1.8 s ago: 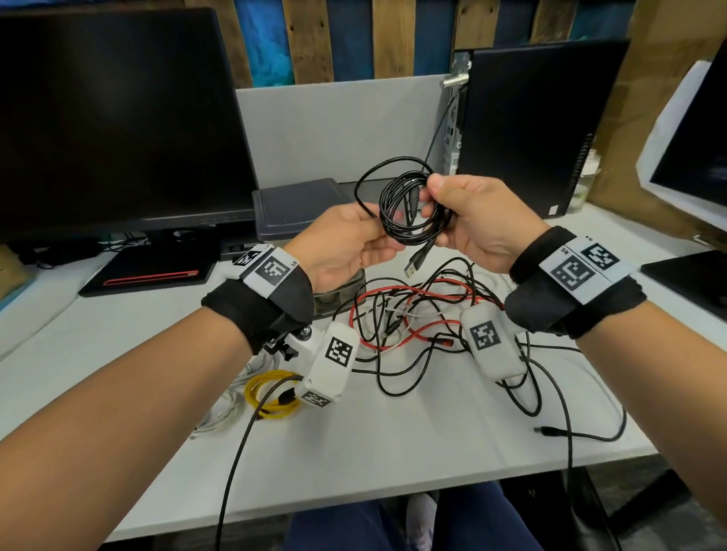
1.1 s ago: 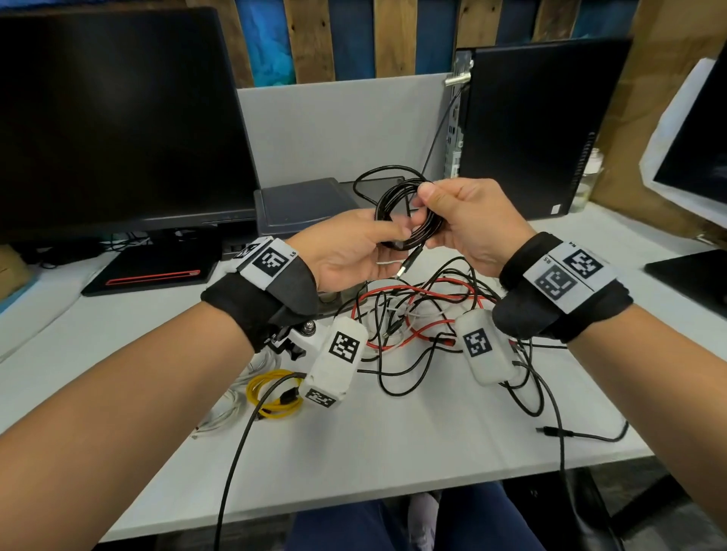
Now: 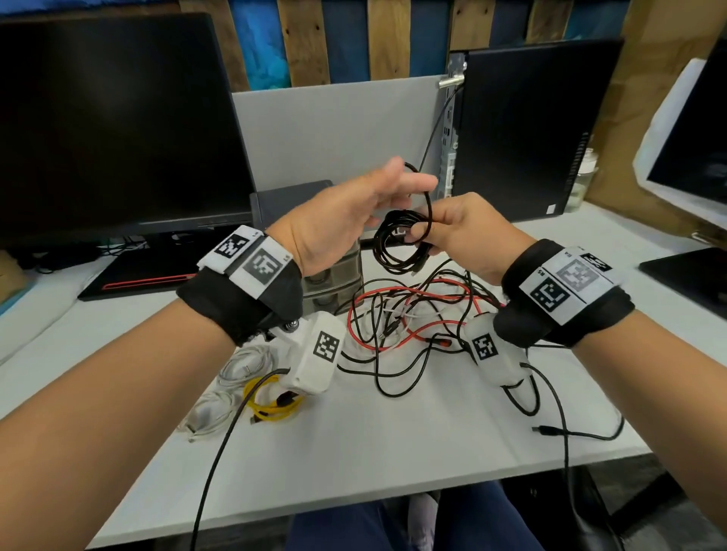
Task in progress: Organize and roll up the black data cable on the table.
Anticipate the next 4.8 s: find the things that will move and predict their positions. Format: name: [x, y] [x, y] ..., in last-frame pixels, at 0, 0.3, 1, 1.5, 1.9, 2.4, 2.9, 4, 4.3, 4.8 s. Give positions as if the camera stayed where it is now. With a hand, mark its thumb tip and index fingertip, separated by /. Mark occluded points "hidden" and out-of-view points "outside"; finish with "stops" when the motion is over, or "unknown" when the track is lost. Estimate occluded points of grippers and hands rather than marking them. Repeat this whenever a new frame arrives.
black USB data cable: [402, 239] [396, 239] [402, 233] [409, 233] [404, 233] [403, 239] [409, 232] [414, 223] [407, 221] [407, 230]
left hand: [397, 166]/[437, 186] [404, 229]/[422, 194] [400, 221]/[403, 230] [408, 226]/[418, 229] [405, 216]/[411, 225] [404, 213]/[412, 223] [404, 229]/[381, 211] [398, 230]/[398, 213] [388, 219]/[405, 200] [398, 202]/[404, 200]
right hand: [408, 227]/[399, 237] [416, 241]/[393, 233] [409, 227]/[406, 192] [417, 223]/[400, 200] [406, 223]/[393, 208] [403, 231]/[398, 217] [414, 229]/[398, 208] [422, 220]/[410, 205] [409, 222]/[402, 209] [415, 224]/[399, 220]

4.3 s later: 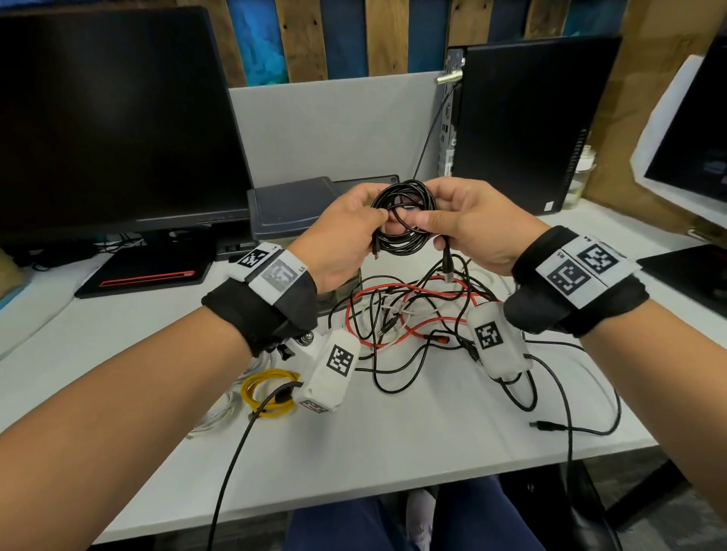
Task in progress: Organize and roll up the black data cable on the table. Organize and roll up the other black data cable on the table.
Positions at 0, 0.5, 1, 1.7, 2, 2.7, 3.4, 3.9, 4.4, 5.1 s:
black USB data cable: [404, 217] [405, 226] [390, 239] [392, 255] [395, 244] [399, 234] [405, 238] [400, 232] [391, 251] [283, 354]
left hand: [386, 215]/[403, 196] [395, 198]/[402, 196] [383, 190]/[387, 219] [393, 209]/[380, 249] [394, 195]/[390, 232] [395, 183]/[388, 224] [403, 194]/[385, 231] [399, 182]/[386, 220] [393, 238]/[379, 214] [275, 339]/[284, 331]
right hand: [407, 219]/[400, 206] [413, 220]/[397, 216] [422, 249]/[411, 249] [414, 226]/[412, 228] [408, 234]/[412, 233] [410, 226]/[423, 216] [414, 230]/[418, 214] [401, 242]/[397, 235] [401, 246]/[397, 254] [367, 352]/[385, 367]

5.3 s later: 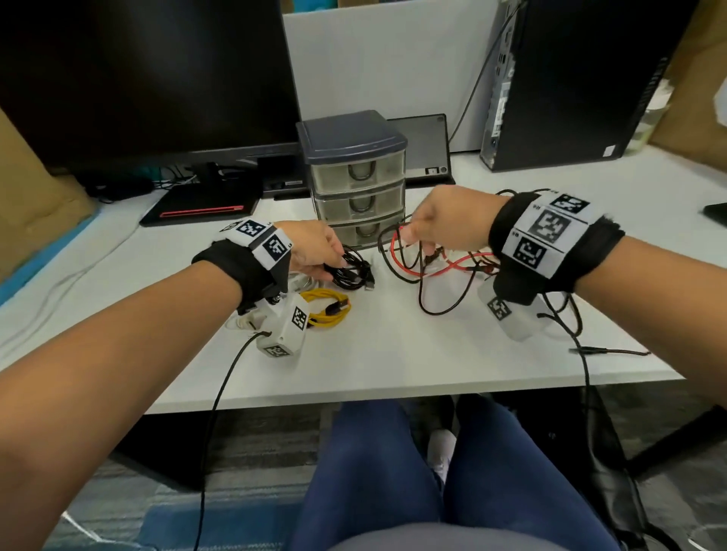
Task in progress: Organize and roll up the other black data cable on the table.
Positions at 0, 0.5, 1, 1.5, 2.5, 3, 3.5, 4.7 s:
black USB data cable: [350, 270] [374, 249] stops
black USB data cable: [415, 256] [425, 139] [430, 52] [479, 64] [464, 104] [460, 163] [485, 127] [511, 140]
left hand: [344, 264]/[347, 261] [394, 144]/[401, 162] [381, 109]/[370, 106] [433, 40]/[442, 71] [446, 132]/[444, 119] [456, 159]/[443, 176] [442, 172]/[446, 168] [429, 224]/[446, 237]
right hand: [398, 229]/[417, 252] [431, 165]/[432, 178] [487, 149]/[477, 168] [482, 110]/[470, 132] [484, 96]/[484, 129] [467, 155]/[458, 172] [501, 71]/[491, 94] [540, 80]/[523, 97]

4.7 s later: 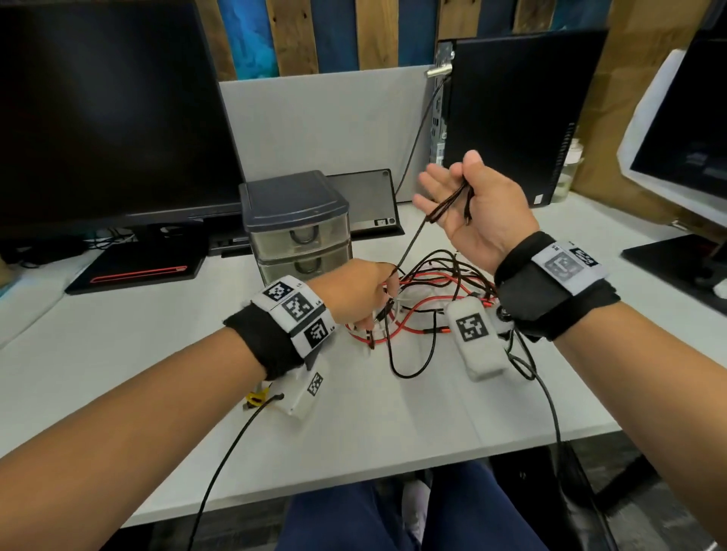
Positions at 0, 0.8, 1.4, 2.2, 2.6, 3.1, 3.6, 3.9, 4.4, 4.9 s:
black USB data cable: [443, 209] [424, 196] [438, 203] [424, 215] [411, 231] [406, 226] [402, 226] [407, 218] [399, 220] [413, 227]
left hand: [374, 287]/[393, 299] [384, 238]/[387, 246] [397, 242]/[402, 249] [415, 202]/[415, 221] [405, 187]/[398, 225] [370, 201]/[386, 207] [372, 195]/[384, 193] [384, 196]/[394, 212] [395, 213]/[403, 224] [403, 249]/[395, 235]
right hand: [462, 157]/[448, 174] [448, 159]/[458, 195] [424, 204]/[424, 222] [436, 170]/[434, 204] [418, 206]/[416, 225] [419, 205]/[414, 223] [410, 207]/[409, 229] [421, 193]/[420, 222] [414, 201]/[409, 220] [421, 203]/[407, 209]

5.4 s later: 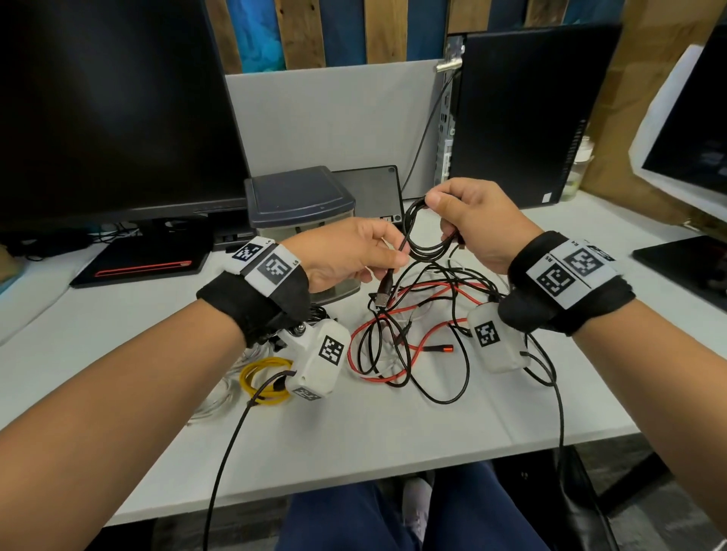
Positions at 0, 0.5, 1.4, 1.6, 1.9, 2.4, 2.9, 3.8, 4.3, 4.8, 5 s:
black USB data cable: [423, 232] [413, 213] [416, 206] [413, 214] [409, 214] [406, 231] [405, 248] [402, 235] [420, 227] [403, 224] [388, 214]
left hand: [406, 263]/[407, 257] [369, 193]/[368, 195] [406, 214]/[408, 206] [403, 212]/[412, 206] [405, 215]/[404, 213] [412, 257]/[395, 233] [416, 269]/[424, 265] [396, 238]/[401, 229] [418, 258]/[423, 241] [385, 192]/[389, 222] [370, 181]/[370, 209]
right hand: [426, 195]/[420, 208] [431, 205]/[417, 195] [430, 189]/[422, 182] [426, 202]/[417, 200] [422, 196]/[415, 197] [412, 205]/[403, 203] [407, 216]/[390, 213] [412, 213]/[392, 206] [428, 203]/[413, 199] [419, 218]/[407, 212] [424, 231]/[413, 230]

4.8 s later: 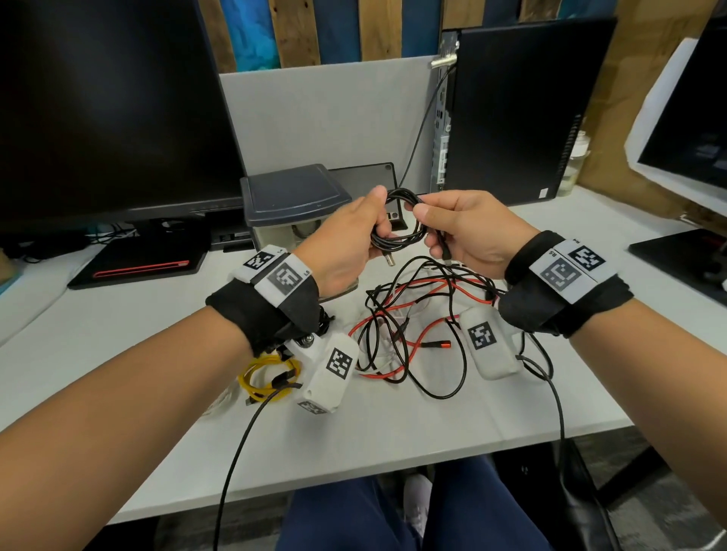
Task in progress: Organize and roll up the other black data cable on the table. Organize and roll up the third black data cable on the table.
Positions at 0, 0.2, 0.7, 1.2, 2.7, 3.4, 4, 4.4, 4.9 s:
black USB data cable: [399, 220] [383, 210] [397, 226] [404, 215] [339, 381] stops
thick black data cable: hidden hidden hidden hidden [405, 238] [382, 172] [405, 188] [393, 168] [402, 131]
tangle of red, black and white cables: [410, 325] [410, 325] [410, 325] [410, 325] [418, 306] [408, 287] [442, 279] [431, 278] [462, 280]
left hand: [380, 189]/[384, 218] [366, 178]/[365, 205] [385, 195]/[388, 230] [384, 185]/[390, 219] [353, 268]/[348, 253] [336, 157]/[341, 161] [419, 203]/[418, 206] [329, 125]/[351, 134] [370, 179]/[376, 167]
right hand: [414, 214]/[403, 208] [420, 228]/[409, 226] [412, 212]/[413, 209] [409, 213]/[430, 197] [398, 220]/[402, 210] [420, 228]/[416, 247] [435, 182]/[428, 186] [441, 246]/[445, 258] [466, 147]/[464, 157]

